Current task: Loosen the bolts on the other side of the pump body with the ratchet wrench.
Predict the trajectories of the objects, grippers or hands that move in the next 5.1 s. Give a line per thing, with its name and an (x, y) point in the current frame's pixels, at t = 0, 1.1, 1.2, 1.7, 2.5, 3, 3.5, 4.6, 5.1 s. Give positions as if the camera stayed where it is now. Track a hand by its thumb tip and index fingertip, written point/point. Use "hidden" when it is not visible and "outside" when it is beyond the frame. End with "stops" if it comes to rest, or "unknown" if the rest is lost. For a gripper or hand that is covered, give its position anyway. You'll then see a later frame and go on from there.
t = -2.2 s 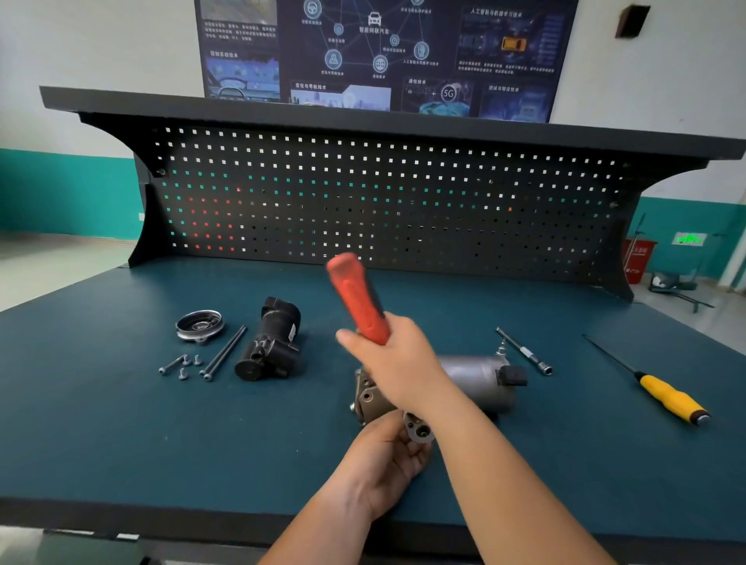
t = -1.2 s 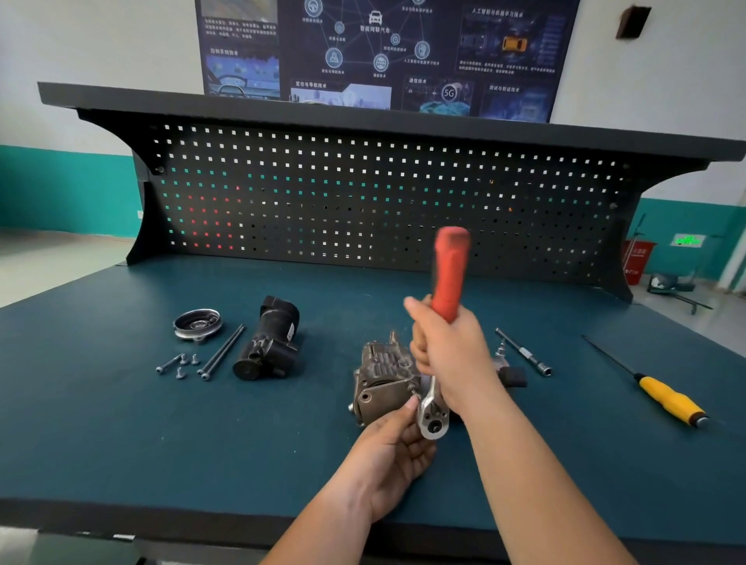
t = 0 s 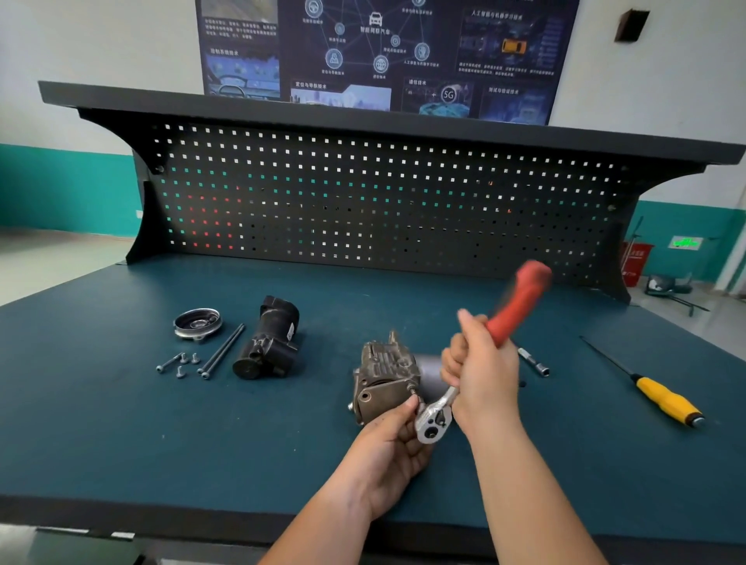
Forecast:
red-handled ratchet wrench: (481, 353) (508, 403) (507, 388) (403, 335) (508, 389) (390, 343) (491, 360) (397, 343) (505, 417)
right hand: (455, 314)/(473, 334) (511, 358)/(515, 391) (500, 344)/(509, 377) (361, 314)/(383, 326) (497, 345)/(510, 376) (345, 327)/(376, 339) (475, 314)/(490, 342) (352, 317)/(381, 336) (514, 371)/(517, 401)

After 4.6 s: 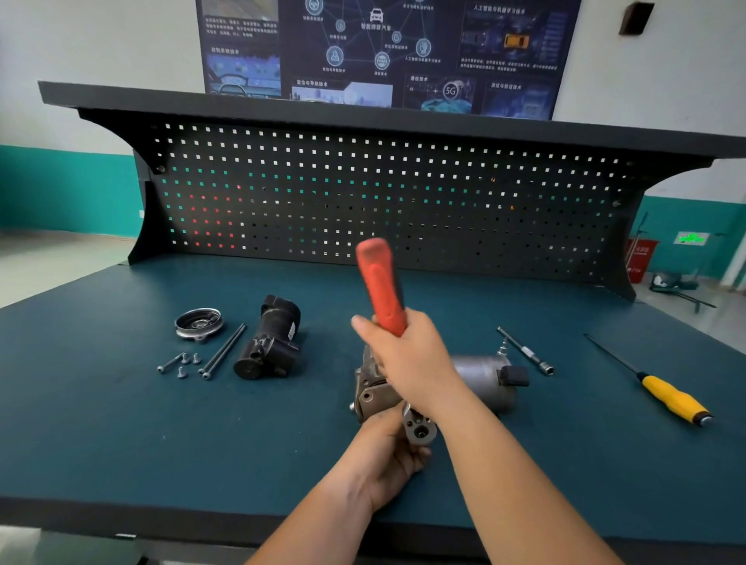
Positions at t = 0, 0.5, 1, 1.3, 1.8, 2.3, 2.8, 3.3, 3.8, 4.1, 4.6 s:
red-handled ratchet wrench: (397, 343) (508, 417) (447, 331) (377, 348) (508, 421) (461, 336) (448, 342) (511, 402) (358, 363) (477, 352) (517, 394)
left hand: (425, 407)/(434, 406) (430, 400)/(430, 416) (426, 394)/(435, 408) (423, 412)/(428, 410) (429, 402)/(434, 422) (430, 398)/(441, 414) (429, 398)/(436, 410) (427, 399)/(434, 417) (417, 416)/(429, 414) (424, 391)/(437, 406) (426, 396)/(436, 415)
right hand: (352, 317)/(382, 336) (517, 370)/(520, 401) (409, 298)/(427, 313) (330, 335)/(363, 342) (521, 377)/(522, 408) (423, 304)/(444, 320) (410, 307)/(431, 329) (517, 354)/(517, 390) (319, 344)/(349, 368) (448, 309)/(466, 335) (518, 348)/(518, 385)

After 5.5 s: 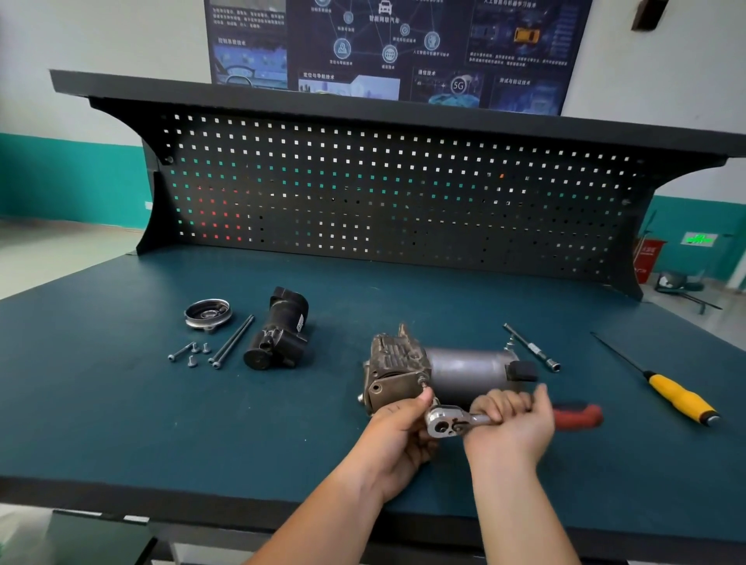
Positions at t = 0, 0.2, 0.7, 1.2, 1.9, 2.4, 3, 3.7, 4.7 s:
red-handled ratchet wrench: (514, 419) (522, 394) (400, 336) (515, 398) (383, 344) (519, 375) (520, 383) (509, 362) (494, 346)
left hand: (438, 394)/(440, 409) (434, 392)/(436, 405) (429, 407)/(437, 414) (435, 392)/(440, 407) (431, 410)/(443, 403) (421, 390)/(429, 420) (410, 388)/(430, 338) (409, 380)/(415, 366) (425, 383)/(436, 397)
right hand: (539, 376)/(533, 409) (531, 349)/(528, 382) (358, 308)/(389, 332) (530, 352)/(527, 384) (342, 326)/(378, 348) (521, 325)/(524, 361) (528, 338)/(524, 373) (508, 314)/(510, 354) (478, 301)/(487, 331)

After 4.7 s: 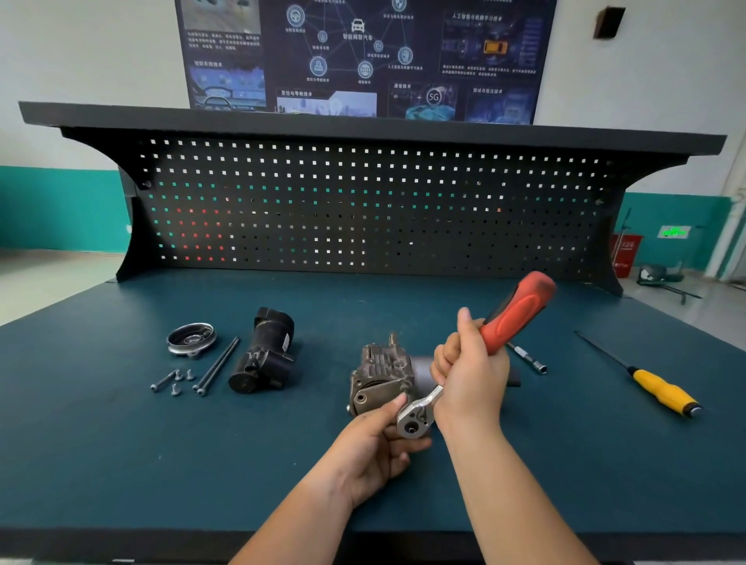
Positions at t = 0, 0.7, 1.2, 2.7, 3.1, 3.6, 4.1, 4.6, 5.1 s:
red-handled ratchet wrench: (476, 355) (445, 341) (462, 342) (479, 348) (431, 338) (504, 372) (475, 343) (462, 347) (496, 364)
left hand: (411, 397)/(424, 410) (401, 388)/(418, 398) (378, 378)/(372, 361) (420, 407)/(438, 425) (426, 407)/(439, 419) (426, 409)/(435, 413) (423, 406)/(445, 417) (424, 403)/(442, 412) (425, 410)/(439, 412)
right hand: (458, 312)/(468, 342) (418, 304)/(431, 330) (443, 300)/(452, 326) (446, 304)/(466, 331) (386, 305)/(407, 326) (490, 322)/(503, 352) (441, 303)/(459, 319) (428, 305)/(446, 327) (474, 318)/(488, 343)

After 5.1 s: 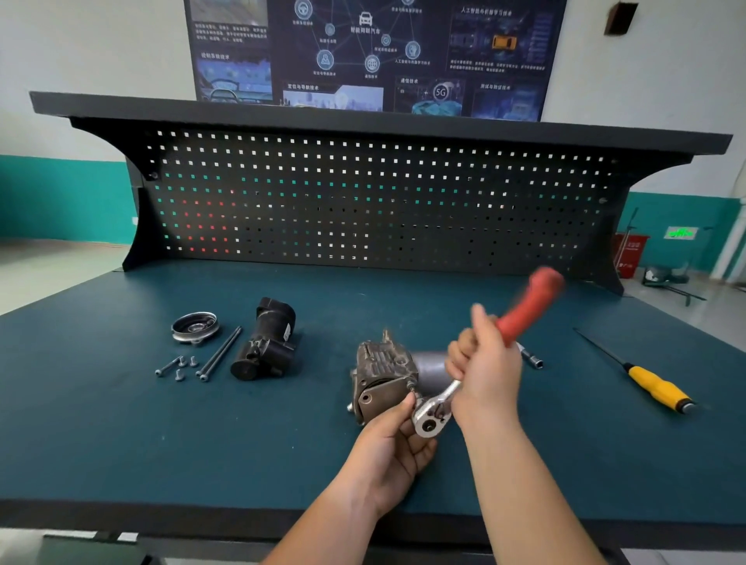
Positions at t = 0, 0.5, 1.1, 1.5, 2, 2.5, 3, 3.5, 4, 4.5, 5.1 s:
red-handled ratchet wrench: (488, 353) (413, 345) (490, 357) (415, 333) (557, 366) (568, 397) (565, 391) stops
square metal cover plate: (384, 397) (384, 397) (384, 397) (384, 397) (383, 396) (383, 395) (382, 396) (387, 395) (392, 401) (396, 413) (401, 416)
short steel bolt: hidden hidden hidden hidden (411, 383) (411, 383) (411, 383) (411, 393) (393, 426) (199, 370) (181, 370)
left hand: (420, 398)/(434, 400) (422, 408)/(436, 406) (418, 401)/(433, 402) (412, 401)/(426, 397) (400, 396)/(428, 395) (395, 392)/(428, 394) (391, 394)/(427, 397) (371, 385)/(428, 399) (392, 415)/(416, 416) (202, 376)/(205, 370) (169, 369)/(172, 365)
right hand: (469, 309)/(483, 334) (369, 321)/(393, 340) (474, 311)/(487, 337) (369, 308)/(397, 326) (541, 297)/(530, 338) (520, 377)/(537, 377) (466, 356)/(470, 355) (403, 394)/(413, 391) (388, 436)/(394, 424) (407, 418)/(413, 400) (411, 413)/(423, 394)

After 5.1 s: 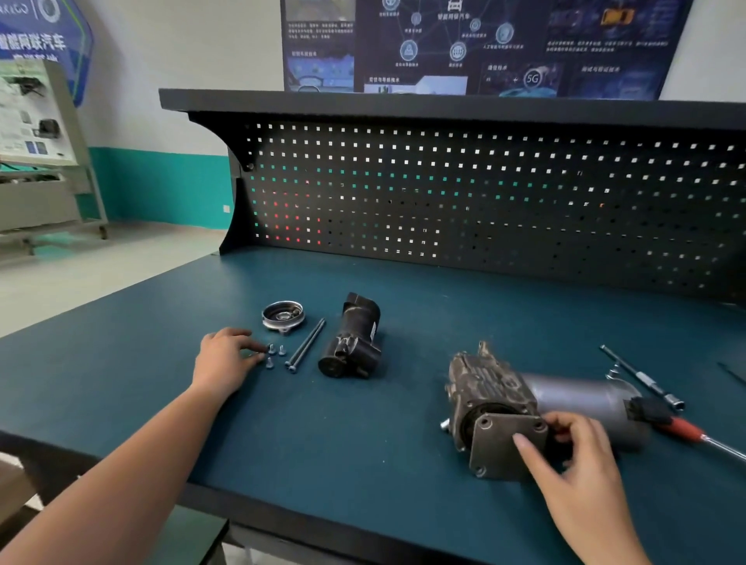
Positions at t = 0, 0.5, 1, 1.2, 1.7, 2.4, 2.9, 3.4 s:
metal pump body with silver motor: (545, 410) (545, 410) (545, 410) (545, 410) (544, 408) (526, 391) (467, 325) (468, 333)
square metal cover plate: (507, 447) (413, 469) (268, 403) (273, 398) (266, 397) stops
black plastic cylindrical housing: (352, 338) (352, 338) (352, 338) (352, 338) (352, 338) (352, 338) (399, 333) (406, 333)
left hand: (260, 355)/(262, 351) (306, 402)/(321, 384) (265, 395)/(265, 381) (261, 385)/(263, 368) (525, 449)/(517, 382) (427, 337)/(433, 303) (412, 347)/(382, 316) (401, 367)/(413, 334)
right hand: (516, 444)/(536, 427) (433, 448)/(451, 449) (281, 395)/(290, 384) (276, 407)/(288, 384) (549, 388)/(553, 370) (538, 469)/(537, 394) (428, 358)/(449, 321) (470, 405)/(505, 357)

